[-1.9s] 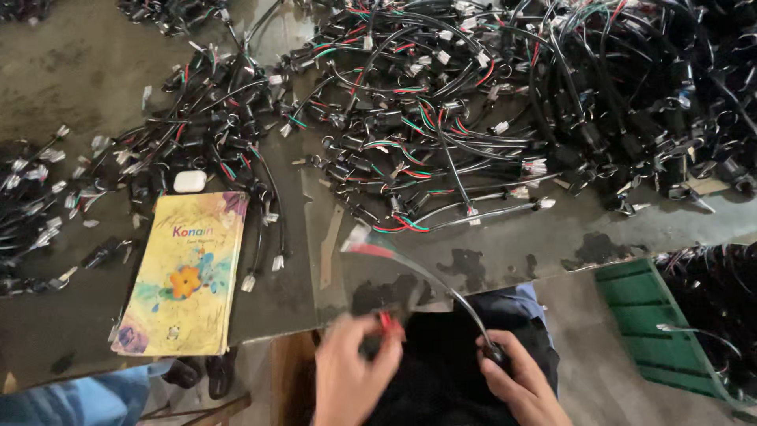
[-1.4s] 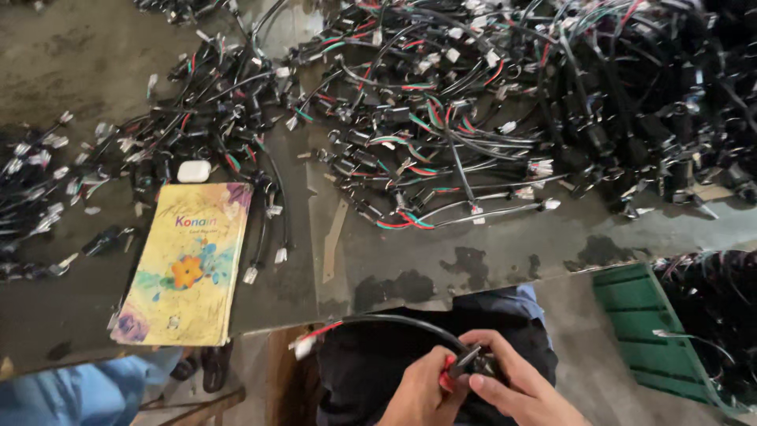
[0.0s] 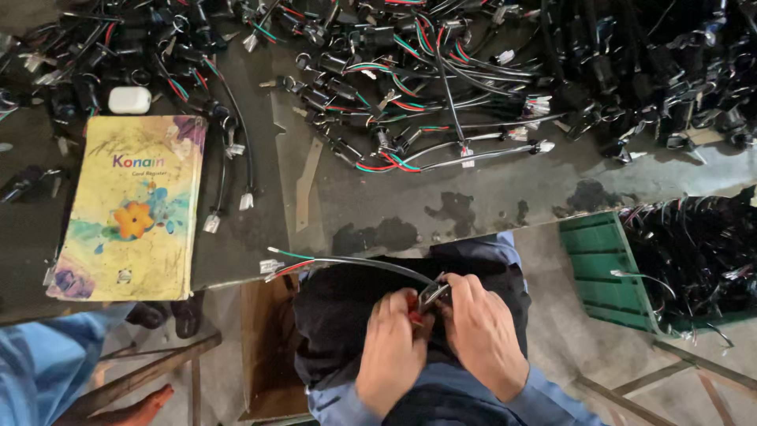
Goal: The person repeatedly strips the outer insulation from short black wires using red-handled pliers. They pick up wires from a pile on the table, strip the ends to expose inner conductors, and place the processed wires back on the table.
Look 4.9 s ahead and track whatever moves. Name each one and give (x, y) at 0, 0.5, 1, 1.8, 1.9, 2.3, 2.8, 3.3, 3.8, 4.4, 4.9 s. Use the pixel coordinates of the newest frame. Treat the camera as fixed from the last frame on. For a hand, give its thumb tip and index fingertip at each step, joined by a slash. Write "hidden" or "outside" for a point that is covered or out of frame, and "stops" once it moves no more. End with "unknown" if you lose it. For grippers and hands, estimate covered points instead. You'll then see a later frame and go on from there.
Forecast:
red-handled pliers: (419, 308) (421, 323) (410, 310) (381, 211) stops
black cable with key switch: (378, 265) (359, 342) (373, 260) (434, 280) (427, 273) (436, 304) (443, 317) (352, 308) (351, 291) (350, 310) (385, 309)
left hand: (423, 319)/(412, 304) (427, 317)/(425, 295) (422, 316)/(410, 308) (413, 285)/(411, 254) (413, 295)/(415, 280) (420, 319)/(428, 317) (437, 326)/(437, 321) (343, 317)/(376, 324) (386, 292)/(388, 283) (404, 314)/(374, 287) (404, 314)/(389, 292)
right hand: (442, 308)/(446, 278) (444, 364)/(439, 329) (424, 305)/(433, 284) (465, 259)/(462, 245) (490, 246)/(531, 211) (484, 274)/(469, 276) (484, 270)/(472, 278) (404, 325)/(406, 307) (416, 322)/(405, 304) (414, 329)/(405, 308) (411, 331)/(404, 302)

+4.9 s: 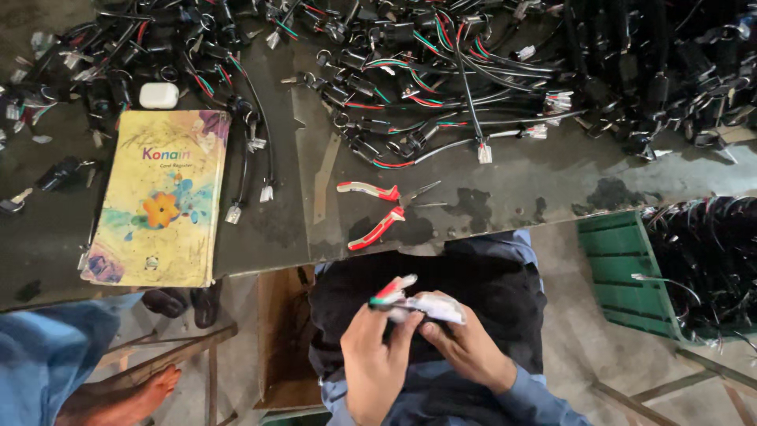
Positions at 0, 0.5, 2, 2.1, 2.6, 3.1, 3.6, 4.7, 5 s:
red-handled pliers: (393, 204) (393, 204) (389, 270) (399, 324) (425, 318) (408, 318) (415, 318) (419, 324) (417, 328)
black cable with key switch: (396, 305) (377, 271) (438, 231) (414, 244) (385, 265) (397, 241) (391, 245) (383, 253) (382, 256)
left hand: (415, 310)/(400, 288) (415, 315)/(395, 285) (393, 290)/(383, 280) (424, 341)/(412, 329) (436, 325)/(428, 311) (414, 326)/(404, 315) (424, 330)/(412, 315) (429, 333)/(416, 324) (429, 343)/(418, 322)
right hand: (422, 328)/(415, 299) (421, 321)/(416, 298) (456, 291)/(454, 270) (451, 308)/(444, 290) (440, 317)/(426, 293) (436, 306)/(435, 282) (435, 306)/(430, 285) (440, 308)/(433, 284) (444, 307)/(445, 276)

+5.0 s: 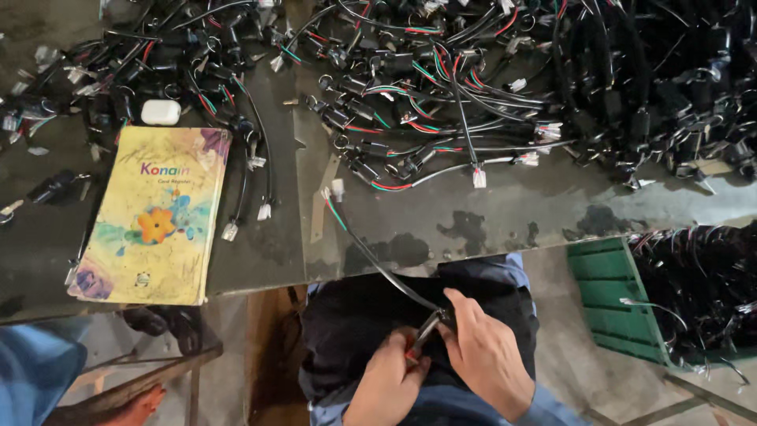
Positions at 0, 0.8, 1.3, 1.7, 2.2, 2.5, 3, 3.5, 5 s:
red-handled pliers: (416, 347) (429, 327) (403, 281) (410, 218) stops
black cable with key switch: (384, 272) (379, 305) (563, 63) hidden hidden hidden hidden hidden hidden
black cable with key switch: (446, 170) (446, 170) (446, 170) (460, 156) (429, 265) (437, 306) (441, 302) (331, 289) (371, 289)
left hand: (428, 363)/(418, 341) (427, 336)/(427, 310) (410, 295)/(391, 284) (423, 227)/(400, 196) (414, 277)/(408, 243) (427, 316)/(427, 301) (428, 320)/(429, 327) (338, 313)/(366, 312) (421, 330)/(425, 315)
right hand: (445, 326)/(448, 294) (452, 350)/(454, 325) (591, 205)/(629, 193) (485, 174)/(477, 151) (463, 267)/(457, 252) (464, 290)/(453, 263) (485, 287)/(494, 251) (412, 330)/(418, 304) (425, 337)/(432, 322)

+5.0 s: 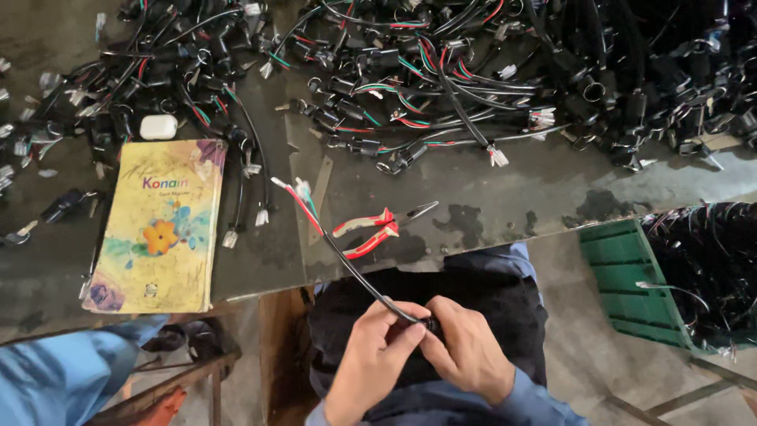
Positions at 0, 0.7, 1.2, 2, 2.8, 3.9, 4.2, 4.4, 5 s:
red-handled pliers: (386, 224) (386, 224) (426, 333) (414, 327) (421, 320) (424, 330) (393, 265) (401, 206) (391, 207)
black cable with key switch: (369, 288) (461, 217) (409, 273) (405, 259) (402, 254) (393, 276) hidden hidden hidden
black cable with key switch: (467, 141) (467, 141) (467, 141) (467, 141) (467, 141) (467, 141) (467, 141) (482, 136) (418, 293)
left hand: (419, 326)/(422, 312) (414, 251)/(384, 205) (436, 345)/(426, 323) (421, 340)/(411, 325) (435, 336)/(425, 321) (432, 333)/(421, 326) (402, 274)/(388, 263) (426, 251)/(410, 209) (410, 311)/(405, 281)
right hand: (424, 334)/(431, 318) (458, 302)/(464, 276) (452, 333)/(443, 301) (440, 320)/(437, 295) (448, 317)/(452, 291) (442, 330)/(445, 307) (544, 178)/(573, 155) (474, 161)/(472, 136) (441, 299)/(421, 278)

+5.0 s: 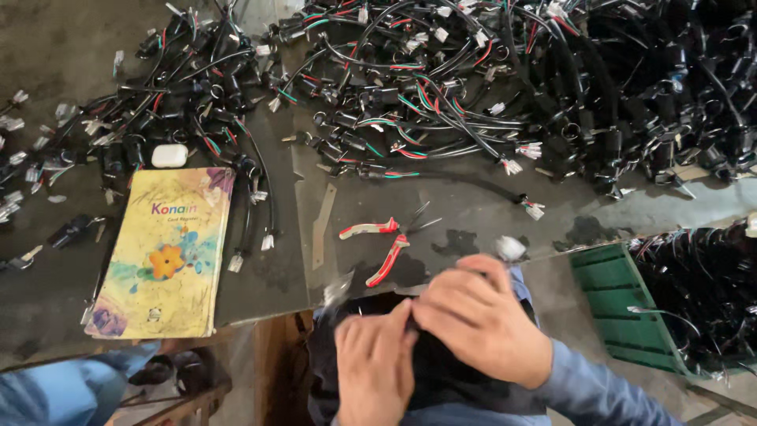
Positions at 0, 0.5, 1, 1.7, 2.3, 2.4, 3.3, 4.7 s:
black cable with key switch: (413, 317) (443, 335) (363, 306) (365, 356) (429, 363) (383, 331) (338, 342) (346, 343)
left hand: (405, 336)/(399, 306) (419, 351)/(411, 321) (357, 333)/(384, 341) (399, 378)/(412, 387) (429, 370)/(431, 374) (391, 361)/(398, 348) (402, 360)/(393, 329) (410, 383)/(413, 354)
right hand: (435, 323)/(416, 303) (459, 293)/(456, 277) (402, 393)/(394, 358) (425, 315)/(402, 344) (491, 319)/(458, 347) (452, 320)/(421, 296) (418, 370)/(411, 352) (419, 374)/(424, 359)

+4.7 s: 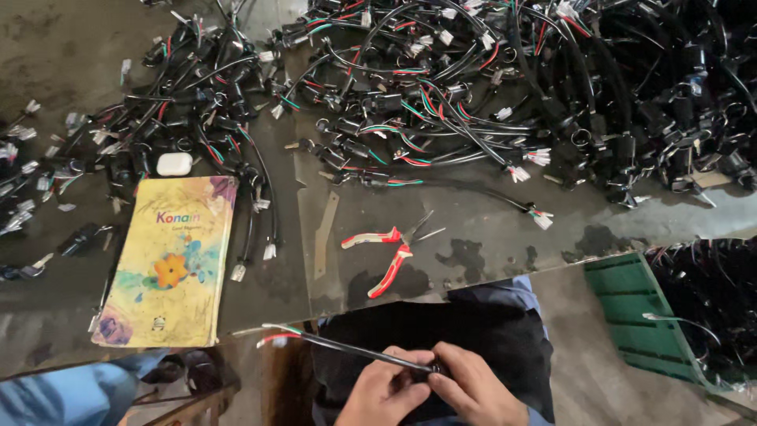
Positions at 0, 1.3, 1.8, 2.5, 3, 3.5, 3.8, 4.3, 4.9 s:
red-handled pliers: (397, 244) (451, 369) (432, 386) (432, 365) (437, 367) (404, 351) (394, 253) (385, 254) (385, 254)
black cable with key switch: (361, 351) (419, 313) (412, 303) (401, 301) (380, 350) (494, 192) hidden hidden hidden
black cable with key switch: (455, 185) (455, 185) (455, 185) (455, 185) (455, 185) (455, 185) (465, 196) (408, 319) (386, 338)
left hand: (424, 393)/(427, 364) (462, 385)/(450, 362) (435, 392)/(424, 371) (441, 378)/(428, 361) (445, 366)/(440, 344) (412, 355)/(400, 342) (412, 295)/(398, 261) (402, 331)/(419, 318) (374, 315)/(395, 330)
right hand: (433, 385)/(438, 369) (475, 383)/(462, 355) (457, 370)/(454, 344) (453, 360)/(455, 330) (463, 401)/(456, 374) (534, 278)/(563, 258) (514, 230)/(526, 216) (448, 380)/(439, 369) (416, 424)/(424, 408)

